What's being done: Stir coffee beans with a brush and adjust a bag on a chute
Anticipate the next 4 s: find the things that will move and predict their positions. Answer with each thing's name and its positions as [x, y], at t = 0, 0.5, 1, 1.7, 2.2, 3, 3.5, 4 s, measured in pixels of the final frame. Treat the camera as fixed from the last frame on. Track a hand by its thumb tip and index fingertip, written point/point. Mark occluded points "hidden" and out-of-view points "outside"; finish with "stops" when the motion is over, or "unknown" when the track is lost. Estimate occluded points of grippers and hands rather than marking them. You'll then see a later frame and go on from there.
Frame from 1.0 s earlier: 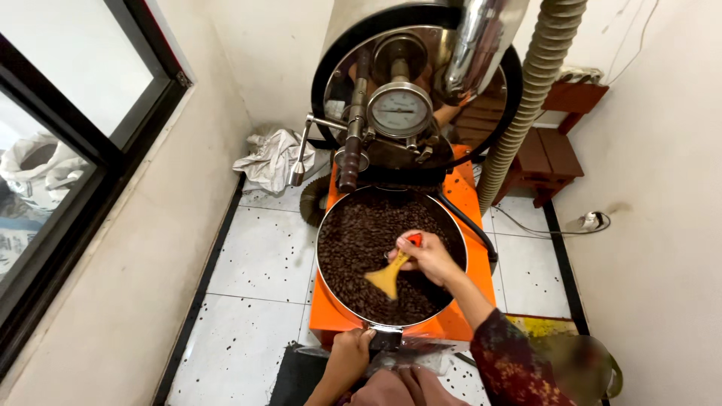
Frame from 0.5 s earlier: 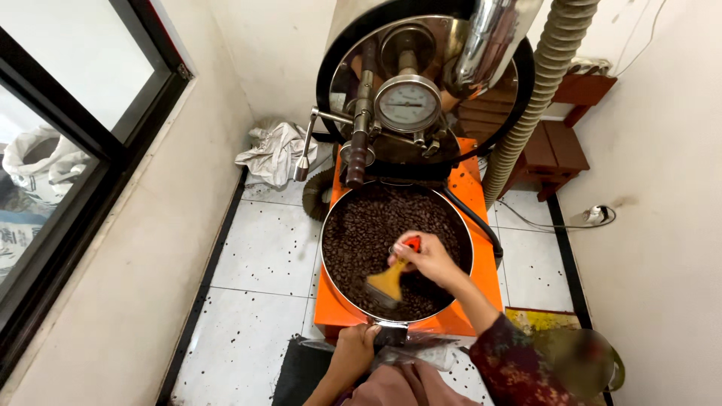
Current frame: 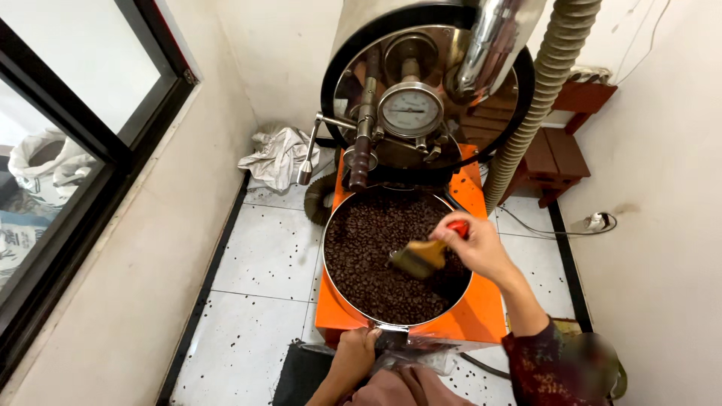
yellow brush with red-tipped handle: [426, 253] [446, 225] [448, 263] [416, 280] [417, 286] [374, 244] [379, 272] [443, 229]
right hand: [434, 234]/[432, 238] [449, 218]/[448, 217] [447, 229]/[447, 238] [410, 250]/[410, 255] [410, 255]/[412, 262] [392, 227]/[390, 229] [384, 257]/[383, 257] [439, 221]/[441, 220]

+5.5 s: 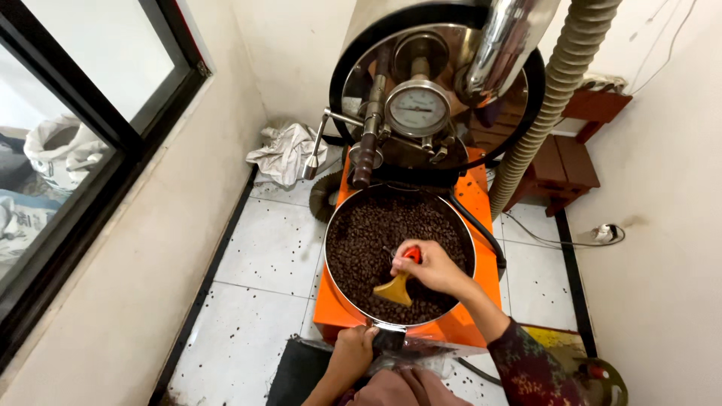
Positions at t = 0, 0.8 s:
yellow brush with red-tipped handle: [398, 283] [455, 246]
right hand: [394, 258]/[396, 264] [444, 221]/[447, 229]

